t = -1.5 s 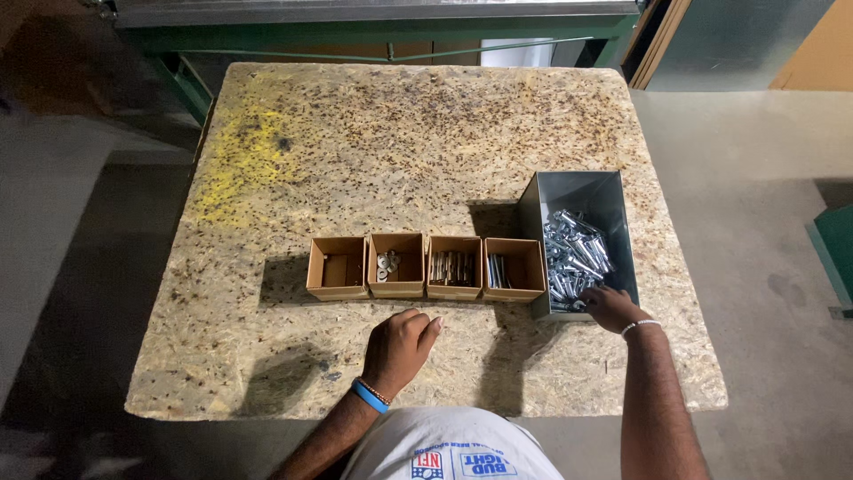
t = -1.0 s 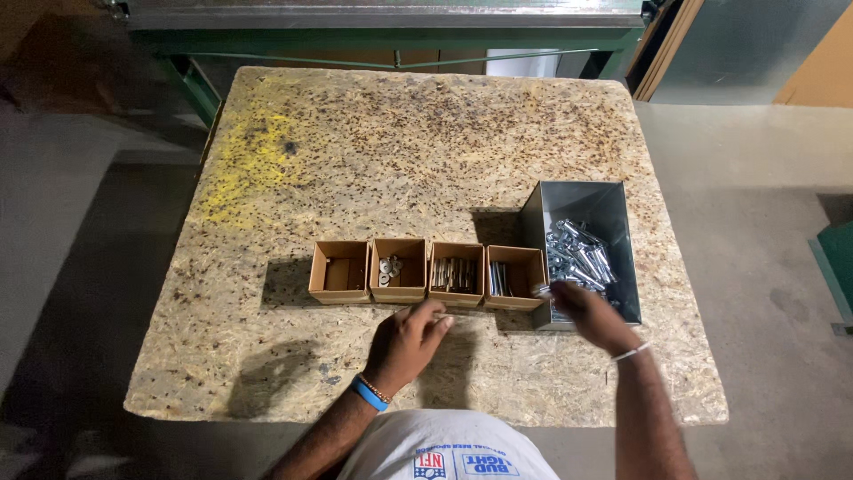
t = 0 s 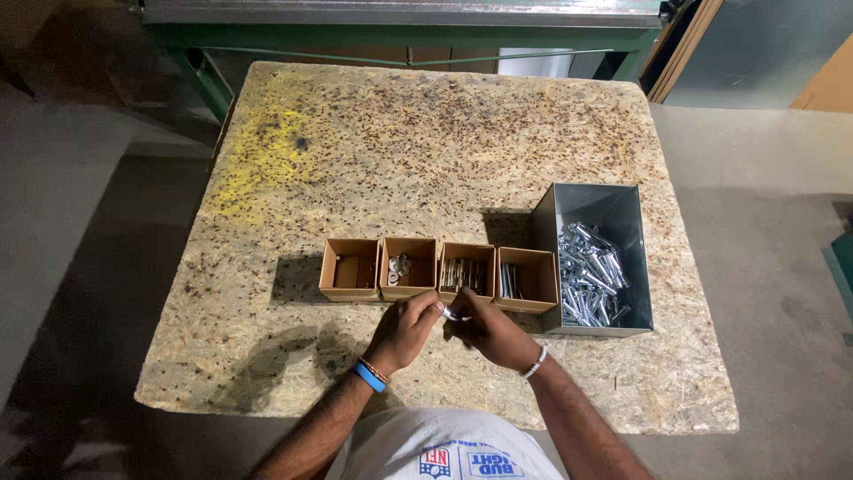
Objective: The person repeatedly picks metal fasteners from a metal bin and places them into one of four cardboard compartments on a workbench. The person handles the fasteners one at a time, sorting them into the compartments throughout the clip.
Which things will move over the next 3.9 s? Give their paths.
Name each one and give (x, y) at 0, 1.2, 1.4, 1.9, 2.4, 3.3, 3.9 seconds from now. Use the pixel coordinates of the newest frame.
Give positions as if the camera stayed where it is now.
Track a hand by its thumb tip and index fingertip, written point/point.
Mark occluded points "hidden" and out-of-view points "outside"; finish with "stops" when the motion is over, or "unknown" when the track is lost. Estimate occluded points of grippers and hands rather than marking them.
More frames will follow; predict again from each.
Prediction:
silver anchor bolt: (452, 315) (420, 280) (421, 279) (421, 270) (431, 268) (471, 307) (543, 290)
left hand: (441, 303)/(437, 322) (422, 274)/(418, 291) (414, 266)/(412, 279) (391, 251)/(390, 263) (358, 269)/(352, 270) (473, 302)/(471, 300) (476, 264)/(475, 264)
right hand: (452, 328)/(444, 315) (420, 290)/(420, 295) (415, 286)/(419, 273) (416, 282)/(424, 266) (431, 280)/(431, 275) (473, 327)/(475, 316) (533, 297)/(543, 292)

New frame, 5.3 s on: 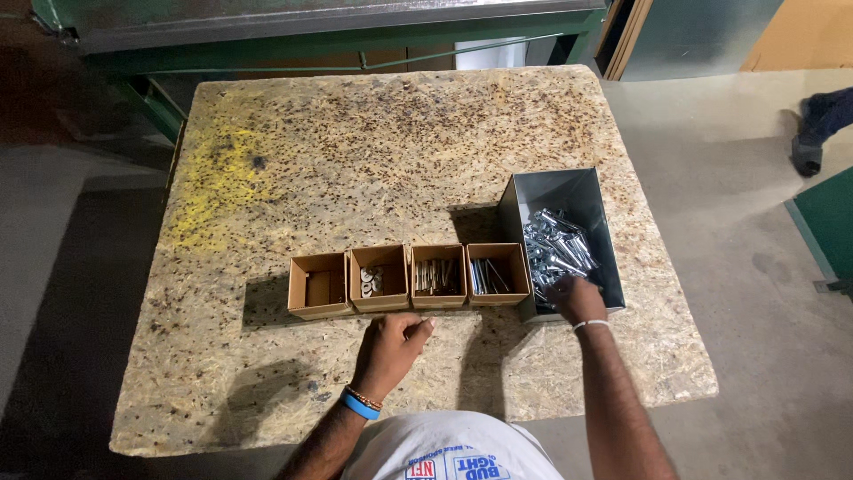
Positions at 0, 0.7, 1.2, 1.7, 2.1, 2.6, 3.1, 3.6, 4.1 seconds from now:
silver anchor bolt: hidden hidden hidden hidden (569, 283) (457, 327) (425, 338) (414, 333) (400, 328)
left hand: (432, 320)/(425, 343) (437, 324)/(425, 348) (434, 327)/(424, 347) (441, 329)/(425, 351) (444, 330)/(434, 347) (452, 330)/(452, 316) (416, 334)/(420, 332) (404, 321)/(404, 334) (392, 311)/(389, 333)
right hand: (545, 293)/(551, 289) (483, 268)/(478, 267) (544, 256)/(546, 261) (546, 299)/(548, 300) (557, 280)/(562, 277) (460, 323)/(449, 325) (429, 340)/(421, 338) (412, 354)/(410, 331) (410, 327)/(406, 331)

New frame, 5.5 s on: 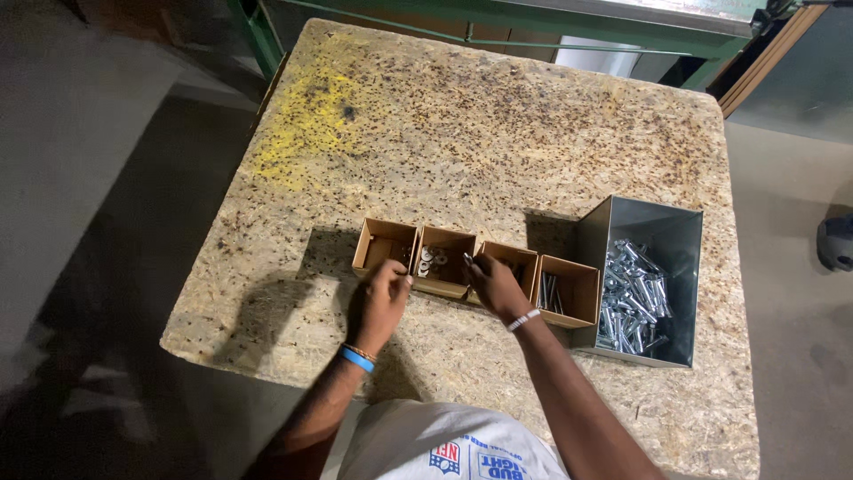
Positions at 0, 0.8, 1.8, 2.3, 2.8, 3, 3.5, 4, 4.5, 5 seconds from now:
silver anchor bolt: (469, 261) (523, 325) hidden hidden hidden hidden hidden hidden hidden hidden
silver anchor bolt: hidden hidden hidden hidden hidden hidden (594, 315) (526, 351) (501, 336) (491, 323)
left hand: (407, 279)/(402, 273) (506, 271)/(496, 276) (500, 289)/(481, 312) (483, 307)/(467, 334) (507, 313)/(489, 340) (507, 317)/(489, 341) (516, 336)/(511, 329) (524, 356)/(518, 349) (498, 330)/(491, 338) (488, 308)/(476, 324)
right hand: (463, 273)/(467, 269) (527, 343)/(518, 331) (546, 282)/(547, 277) (623, 303)/(623, 301) (601, 325)/(624, 327) (608, 326)/(620, 330) (601, 339)/(597, 321) (531, 343)/(527, 363) (504, 339)/(495, 334) (486, 332)/(490, 320)

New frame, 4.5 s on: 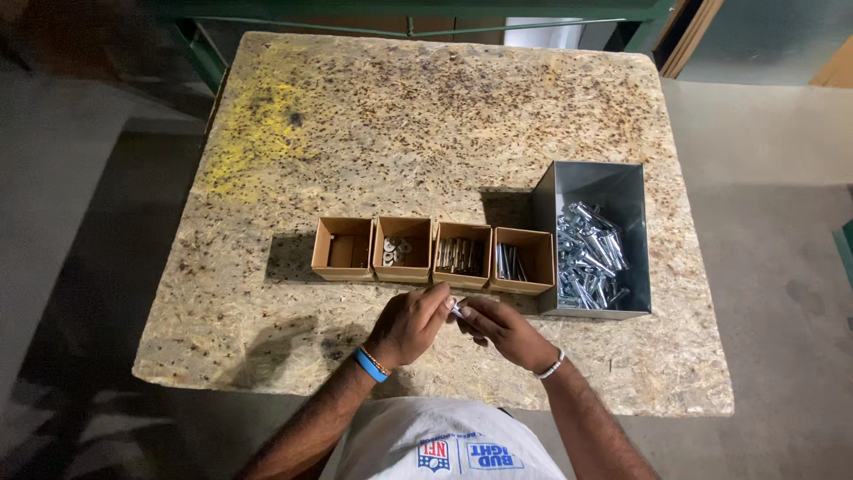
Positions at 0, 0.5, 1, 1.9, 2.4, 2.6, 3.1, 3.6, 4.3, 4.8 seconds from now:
silver anchor bolt: (457, 309) (445, 298) (424, 271) (412, 250) (427, 242) (430, 242) (461, 280) (513, 277) hidden hidden
left hand: (449, 302)/(445, 312) (436, 283)/(429, 301) (415, 258)/(411, 277) (389, 234)/(390, 258) (349, 243)/(342, 227) (368, 246)/(366, 242) (460, 276)/(459, 276) (463, 244)/(456, 244) (447, 220)/(443, 226) (457, 262)/(457, 271)
right hand: (461, 312)/(454, 309) (444, 308)/(446, 296) (427, 277)/(423, 279) (415, 262)/(417, 236) (423, 254)/(420, 235) (426, 251)/(434, 243) (458, 287)/(463, 283) (521, 296)/(517, 279) (520, 258)/(519, 246) (566, 252)/(564, 242)

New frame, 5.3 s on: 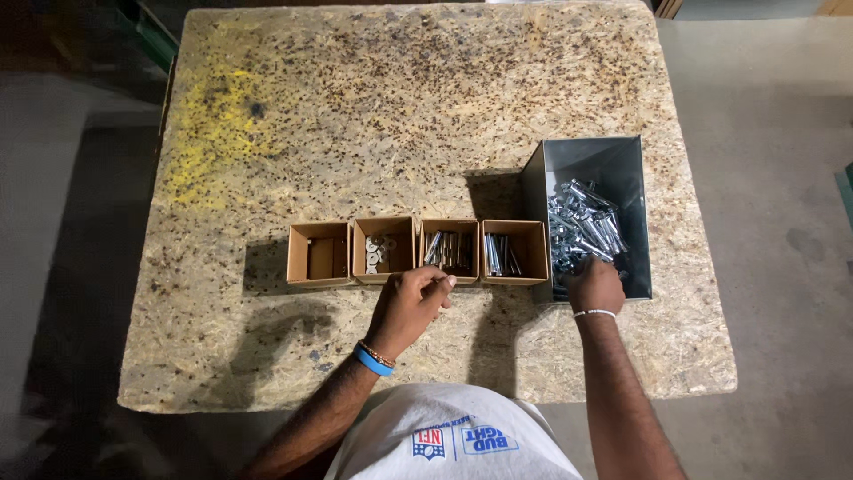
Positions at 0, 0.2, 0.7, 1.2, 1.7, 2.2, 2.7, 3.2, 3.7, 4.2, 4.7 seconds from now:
silver anchor bolt: hidden (585, 274) (474, 291) (443, 306) (424, 299) (422, 289) (416, 275) (408, 243) (426, 296) (461, 286) (532, 250)
left hand: (449, 281)/(451, 292) (451, 287)/(452, 297) (460, 292)/(465, 284) (433, 305)/(434, 306) (415, 288)/(414, 302) (416, 277)/(410, 296) (356, 251)/(362, 264) (328, 256)/(317, 239) (412, 294)/(413, 292) (464, 284)/(462, 278) (469, 247)/(457, 246)
right hand: (566, 278)/(575, 274) (572, 270)/(581, 264) (485, 285)/(471, 279) (441, 317)/(439, 303) (435, 309)/(427, 304) (424, 301)/(422, 292) (418, 283)/(415, 284) (392, 248)/(401, 238) (417, 300)/(416, 288) (465, 310)/(471, 289) (526, 265)/(534, 254)

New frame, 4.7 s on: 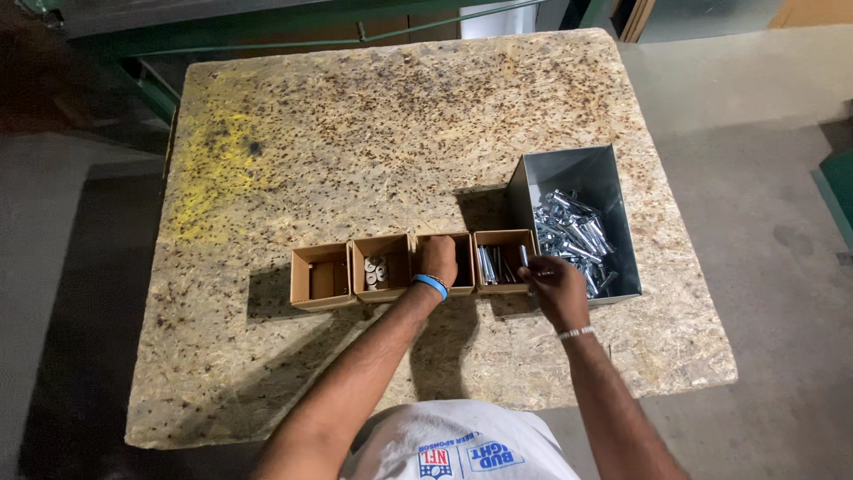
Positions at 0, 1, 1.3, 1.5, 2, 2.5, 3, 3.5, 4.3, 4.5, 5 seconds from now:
silver anchor bolt: hidden hidden (583, 235) (583, 244) (460, 316) (437, 312) (436, 313) (427, 301) (414, 289) (411, 286) (412, 267)
left hand: (463, 260)/(453, 261) (449, 309)/(434, 326) (446, 309)/(434, 325) (444, 314)/(434, 327) (450, 316)/(452, 306) (428, 310)/(427, 317) (421, 303)/(418, 317) (416, 294)/(413, 313) (407, 279)/(400, 303) (401, 274)/(397, 300) (349, 265)/(344, 271)
right hand: (519, 271)/(526, 261) (573, 259)/(566, 241) (566, 261)/(560, 244) (566, 248)/(565, 228) (468, 319)/(454, 320) (446, 322)/(441, 324) (436, 329)/(435, 301) (435, 307)/(424, 308) (418, 304)/(415, 294) (414, 299)/(415, 290) (411, 279)/(415, 267)

